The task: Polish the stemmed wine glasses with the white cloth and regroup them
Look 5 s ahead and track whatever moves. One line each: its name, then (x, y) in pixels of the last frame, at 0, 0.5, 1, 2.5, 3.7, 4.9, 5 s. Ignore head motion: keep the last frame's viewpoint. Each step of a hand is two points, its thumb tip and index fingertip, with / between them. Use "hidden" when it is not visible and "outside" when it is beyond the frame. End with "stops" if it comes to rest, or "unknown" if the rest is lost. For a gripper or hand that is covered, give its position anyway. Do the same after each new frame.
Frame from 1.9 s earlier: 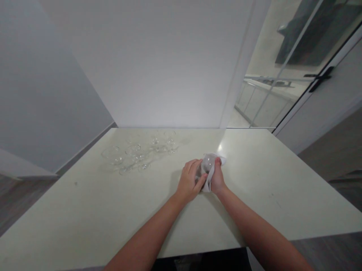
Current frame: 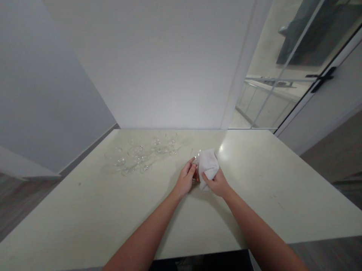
clear stemmed wine glass: (198, 161) (199, 161) (201, 165) (204, 174) (200, 165) (196, 169) (196, 169)
left hand: (196, 165)/(196, 159) (199, 167)/(195, 157) (202, 174)/(201, 163) (208, 174)/(205, 180) (199, 171)/(196, 172) (191, 178)/(193, 170) (191, 177)/(193, 170)
right hand: (202, 177)/(205, 160) (208, 166)/(206, 159) (209, 162)/(211, 157) unknown

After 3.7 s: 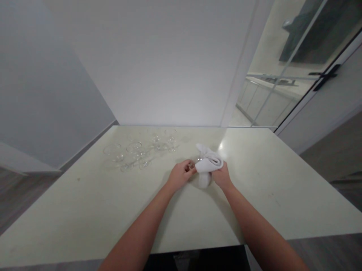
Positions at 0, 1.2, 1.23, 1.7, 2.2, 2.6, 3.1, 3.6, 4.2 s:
white cloth: (208, 163) (203, 169) (203, 169) (205, 167) (203, 169) (202, 170) (205, 200) (199, 173) (197, 195)
clear stemmed wine glass: (199, 163) (195, 167) (195, 167) (193, 168) (196, 157) (198, 160) (196, 173) (192, 164) (195, 167)
left hand: (197, 169)/(194, 169) (189, 175)/(191, 168) (189, 175)/(191, 167) (191, 173)/(191, 164) (195, 161)/(194, 156) (194, 162)/(196, 157) (196, 180)/(203, 166) (201, 168)/(194, 156) (195, 172)/(199, 158)
right hand: (207, 167)/(204, 159) (201, 170)/(197, 166) (201, 170)/(197, 165) (202, 167)/(198, 161) unknown

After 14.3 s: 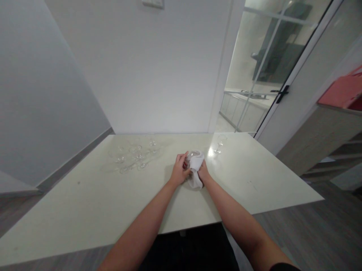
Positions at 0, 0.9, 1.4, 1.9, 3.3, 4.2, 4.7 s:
clear stemmed wine glass: (192, 159) (191, 159) (193, 158) (191, 167) hidden (186, 166) (185, 166)
left hand: (192, 169)/(188, 153) (189, 160)/(190, 156) (194, 168)/(192, 163) (193, 165)/(194, 163) (193, 165)/(197, 166) (186, 169)/(186, 159) (186, 169)/(186, 157)
right hand: (192, 163)/(193, 158) (193, 160)/(191, 157) (199, 154)/(195, 155) unknown

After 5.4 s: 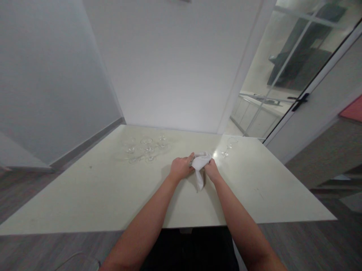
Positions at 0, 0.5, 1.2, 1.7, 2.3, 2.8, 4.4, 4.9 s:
white cloth: (200, 167) (200, 168) (198, 168) (199, 163) (197, 167) hidden (196, 175) hidden
clear stemmed wine glass: (193, 161) (194, 160) (193, 159) (192, 157) (198, 157) (196, 162) (184, 150) (225, 154)
left hand: (192, 166)/(193, 153) (191, 166)/(193, 154) (189, 167)/(192, 155) (192, 162)/(191, 153) (196, 156)/(198, 151) (193, 158)/(199, 154) (190, 152)/(185, 144) (233, 157)/(226, 148)

